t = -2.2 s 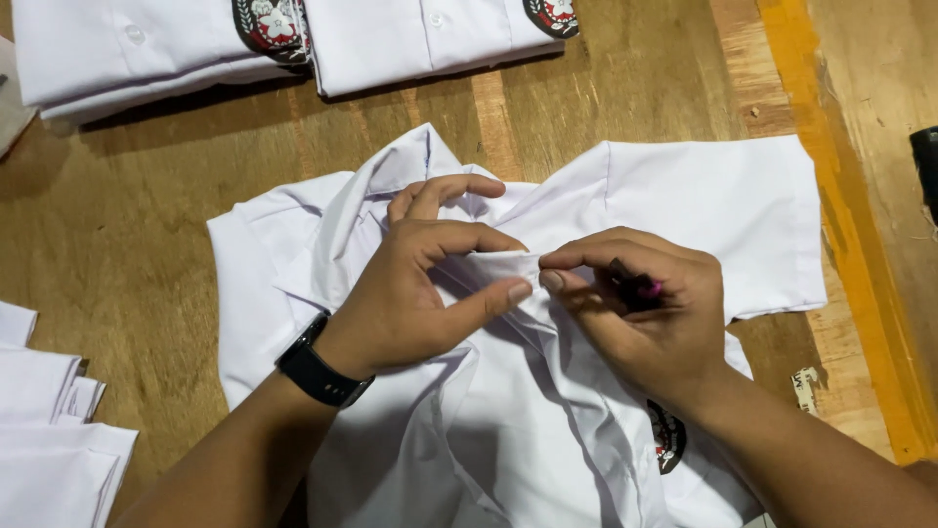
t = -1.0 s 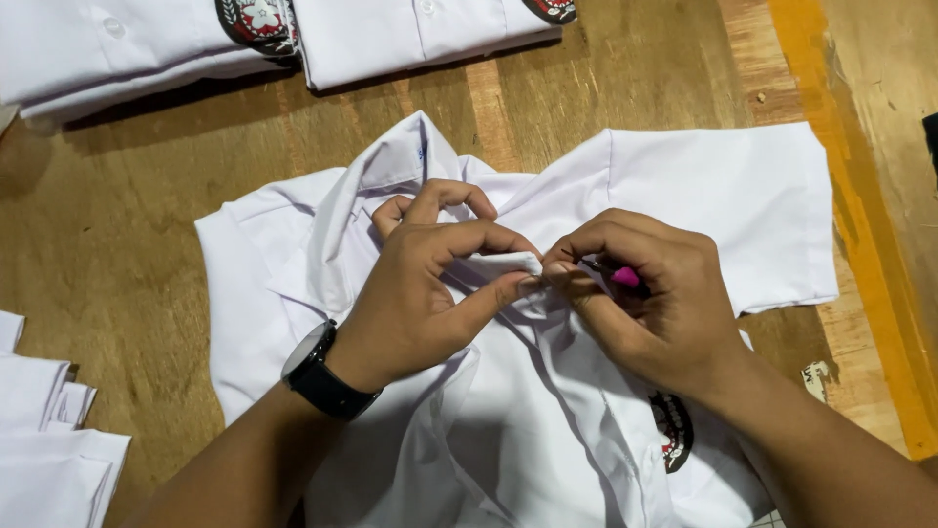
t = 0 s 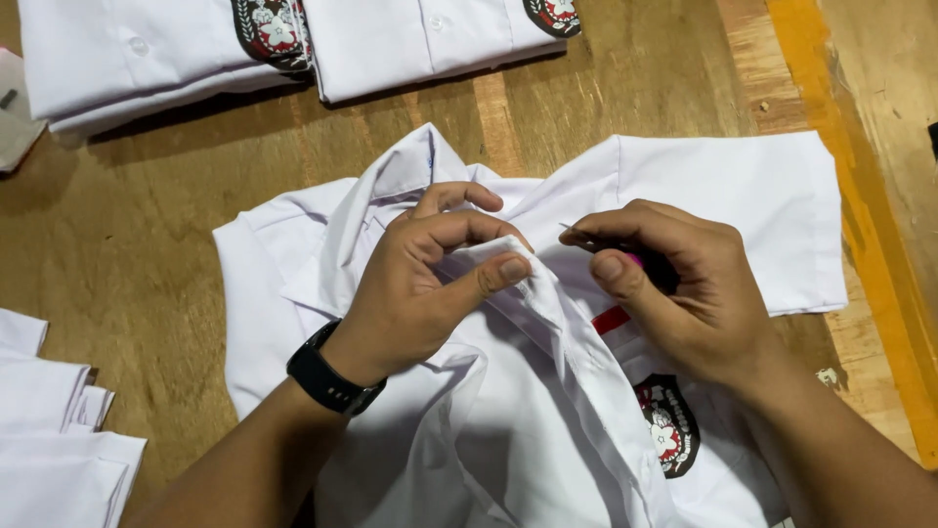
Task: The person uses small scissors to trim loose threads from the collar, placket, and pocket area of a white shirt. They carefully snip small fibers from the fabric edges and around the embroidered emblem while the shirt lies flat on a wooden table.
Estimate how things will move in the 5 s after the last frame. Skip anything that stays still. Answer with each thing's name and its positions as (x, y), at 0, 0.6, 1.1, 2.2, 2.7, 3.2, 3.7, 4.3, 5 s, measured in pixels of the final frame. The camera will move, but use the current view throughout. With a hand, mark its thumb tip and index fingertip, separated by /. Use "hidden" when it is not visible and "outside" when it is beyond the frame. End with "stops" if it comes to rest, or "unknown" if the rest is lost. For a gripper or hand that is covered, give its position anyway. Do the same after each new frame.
white short-sleeved shirt with emblem: (513, 352) (513, 353) (515, 352) (514, 353) (517, 342) (527, 380) (513, 407) (496, 364) (479, 370)
black and pink thread snips: (623, 254) (600, 270) (594, 270) (599, 268) outside outside (799, 407) (636, 261) (841, 294)
left hand: (525, 263)/(523, 258) (519, 265)/(523, 258) (519, 265)/(523, 258) (520, 267)/(526, 252) (522, 278)/(533, 245) (474, 296)/(493, 327) (470, 350)/(492, 341) (603, 392)/(570, 246) (604, 391)/(568, 247)
right hand: (601, 252)/(573, 231) (560, 282)/(548, 253) (556, 283)/(547, 251) (562, 276)/(554, 256) outside (883, 421)/(889, 429) (754, 418)/(769, 398) (610, 264)/(605, 250) (820, 282)/(791, 296)

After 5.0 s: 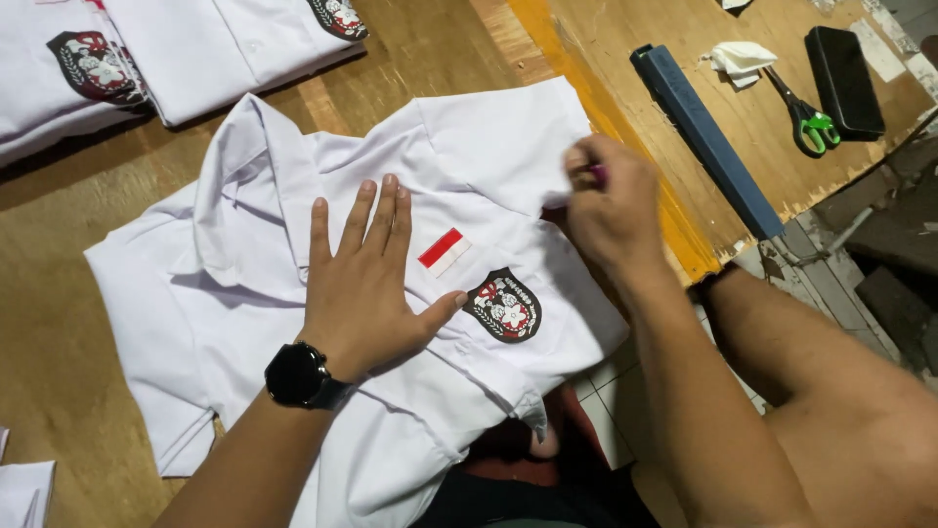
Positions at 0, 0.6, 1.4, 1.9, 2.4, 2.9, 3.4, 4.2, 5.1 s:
white short-sleeved shirt with emblem: (363, 308) (384, 301) (376, 315) (383, 318) (390, 318) (391, 315) (395, 314) (389, 312) (386, 310)
black and pink thread snips: (595, 173) (623, 174) (685, 257) (688, 276) (664, 256) (653, 249) (653, 244) (656, 316) (636, 320)
left hand: (466, 294)/(403, 189) (520, 291)/(506, 213) (554, 313)/(550, 280) (555, 301)/(551, 291) (564, 320)/(559, 322) (559, 318)/(554, 320) (558, 315)/(552, 319) (568, 326)/(574, 312) (572, 334)/(576, 324)
right hand: (582, 170)/(569, 185) (580, 188)/(599, 188) (555, 295)/(556, 263) (571, 305)/(563, 282) (574, 299)/(568, 299) (574, 290)/(567, 296) (569, 279)/(564, 284) (634, 332)/(620, 313) (609, 338)/(603, 318)

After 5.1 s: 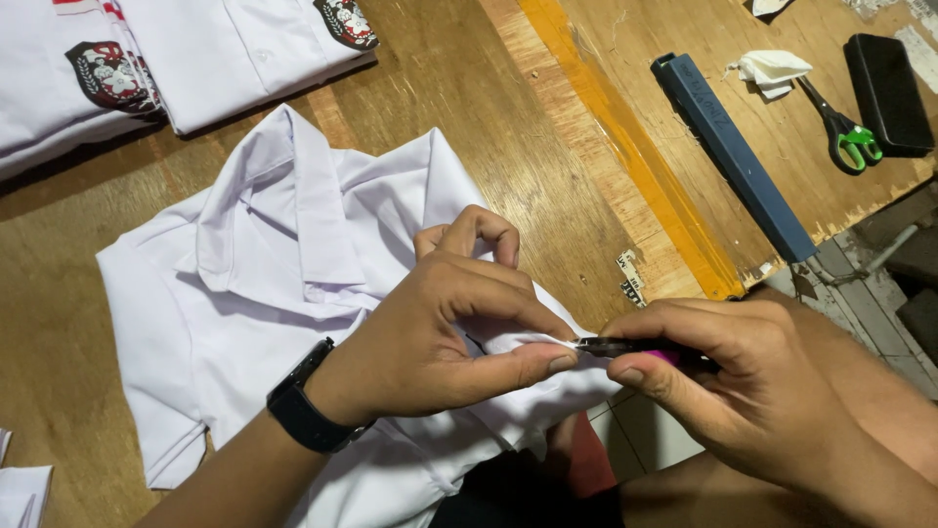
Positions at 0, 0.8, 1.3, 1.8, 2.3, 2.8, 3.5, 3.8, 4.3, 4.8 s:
black and pink thread snips: (645, 351) (651, 345) (684, 354) (627, 332) (604, 334) (618, 327) (612, 338) (638, 319) (646, 343) (634, 340)
left hand: (570, 366)/(577, 354) (564, 349)/(575, 336) (568, 366)/(571, 362) (560, 370)/(567, 357) (557, 366)/(569, 347) (558, 365)/(562, 354) (559, 371)/(566, 352) (562, 364)/(563, 355) (561, 348)/(567, 341) (562, 350)/(570, 342)
right hand: (614, 369)/(609, 346) (622, 365)/(614, 338) (575, 375)/(572, 341) (582, 348)/(577, 355) (577, 342)/(577, 346) (580, 347)/(582, 355) (608, 355)/(577, 338) (609, 345)/(595, 317) (624, 355)/(604, 346) (607, 355)/(598, 342)

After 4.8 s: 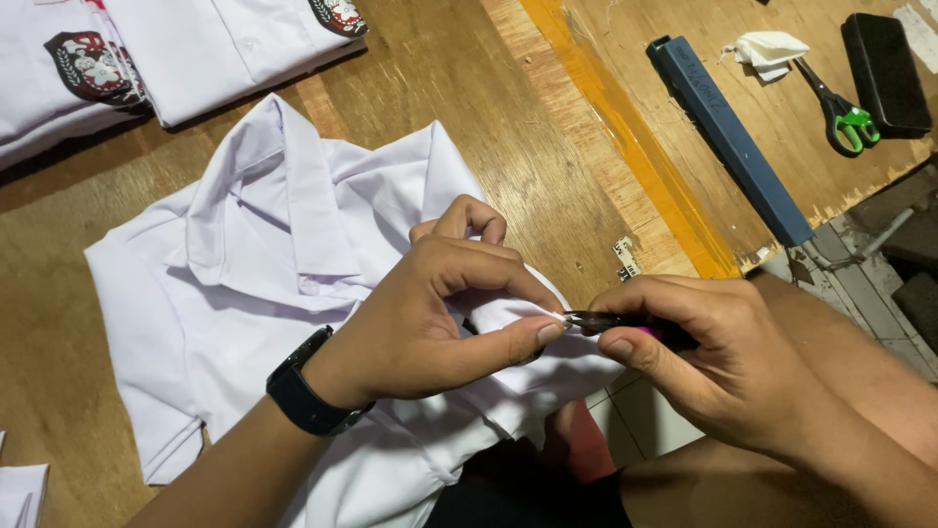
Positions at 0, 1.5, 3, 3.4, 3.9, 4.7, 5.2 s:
black and pink thread snips: (630, 326) (632, 324) (588, 286) (806, 165) (656, 316) (650, 288) (647, 294)
left hand: (558, 337)/(565, 328) (558, 334)/(563, 328) (538, 308)/(543, 303) (540, 308)/(543, 308) (547, 319)/(551, 314) (549, 313)/(550, 306) (550, 310)/(558, 302)
right hand: (603, 341)/(594, 329) (599, 335)/(596, 339) (552, 306)/(541, 295) (730, 167)/(738, 202) (559, 323)/(558, 307) (595, 294)/(589, 308) (562, 306)/(560, 299)

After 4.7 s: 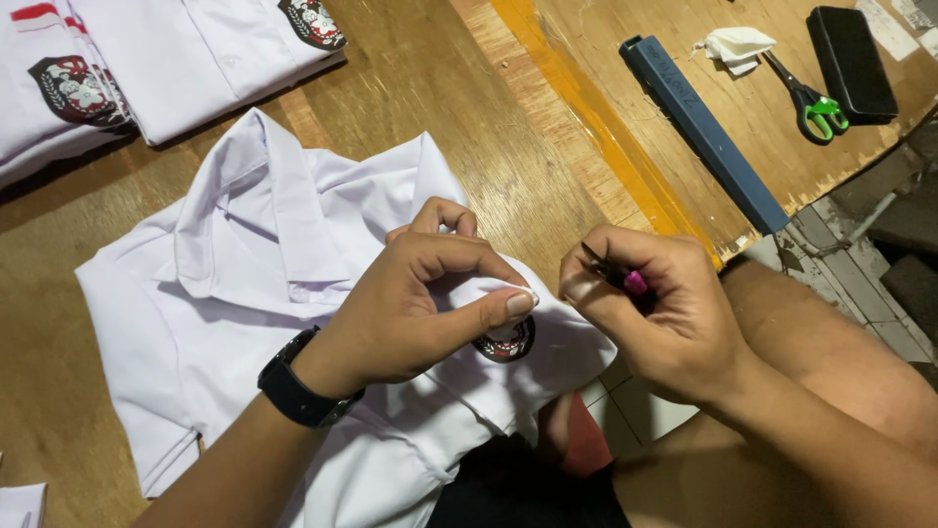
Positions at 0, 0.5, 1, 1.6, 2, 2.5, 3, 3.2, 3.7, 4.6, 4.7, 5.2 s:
black and pink thread snips: (624, 277) (623, 283) (639, 249) (632, 273) (597, 281) (616, 256) (616, 259) (602, 262) (581, 274) (608, 265) (609, 254) (605, 240)
left hand: (529, 307)/(531, 300) (529, 303)/(537, 295) (525, 291)/(530, 282) (525, 291)/(533, 271) (499, 284)/(532, 268) (507, 260)/(508, 254) (516, 261)/(526, 255) (528, 276)/(512, 248) (520, 273)/(514, 252) (539, 299)/(520, 273) (539, 299)/(524, 279) (534, 293)/(517, 289)
right hand: (572, 285)/(568, 299) (542, 299)/(540, 292) (588, 261)/(583, 276) (562, 272)/(557, 276) (541, 304)/(500, 241) (539, 279)/(557, 279) (535, 285)/(557, 290) (530, 289)/(544, 289) (528, 295)/(527, 296) (545, 281)/(546, 283) (547, 273)/(545, 278) (553, 260)/(551, 265)

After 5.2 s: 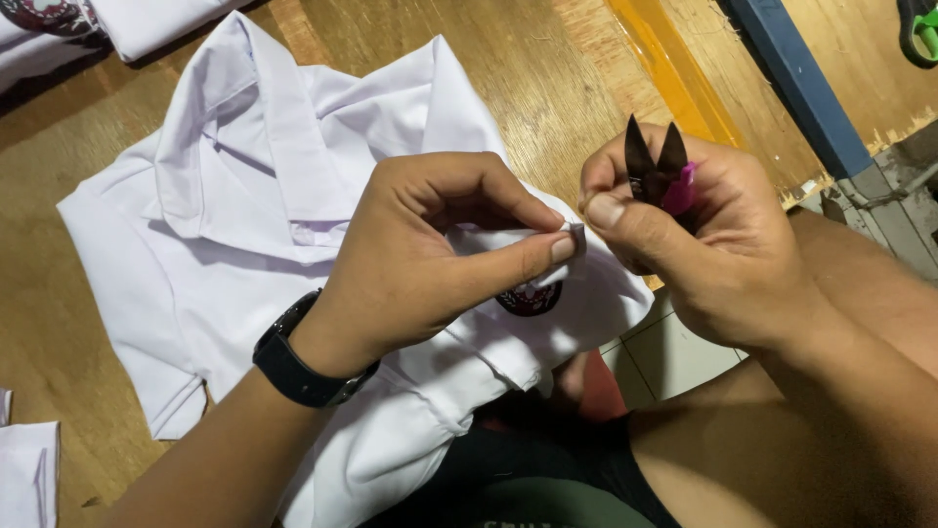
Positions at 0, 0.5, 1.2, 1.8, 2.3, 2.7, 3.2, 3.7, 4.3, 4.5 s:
white short-sleeved shirt with emblem: (361, 273) (360, 274) (363, 274) (365, 274) (364, 276) (364, 276) (366, 278) (368, 283) (398, 304) (389, 303)
black and pink thread snips: (664, 179) (686, 228) (671, 249) (667, 251) (671, 244) (782, 114) (636, 175) (742, 78) (683, 139) (663, 104)
left hand: (572, 243)/(551, 238) (573, 258)/(553, 246) (579, 280)/(565, 269) (580, 279)/(566, 268) (579, 278)/(560, 270) (551, 238)/(536, 212) (530, 243)/(532, 236) (525, 239)/(529, 225) (495, 241)/(463, 245) (420, 304)/(411, 301)
right hand: (595, 202)/(592, 209) (641, 241)/(627, 225) (620, 273)/(619, 263) (616, 278)/(616, 266) (623, 267)/(624, 260) (705, 114)/(720, 132) (577, 210)/(580, 221) (718, 83)/(712, 144) (653, 149)/(679, 120) (681, 138)/(689, 87)

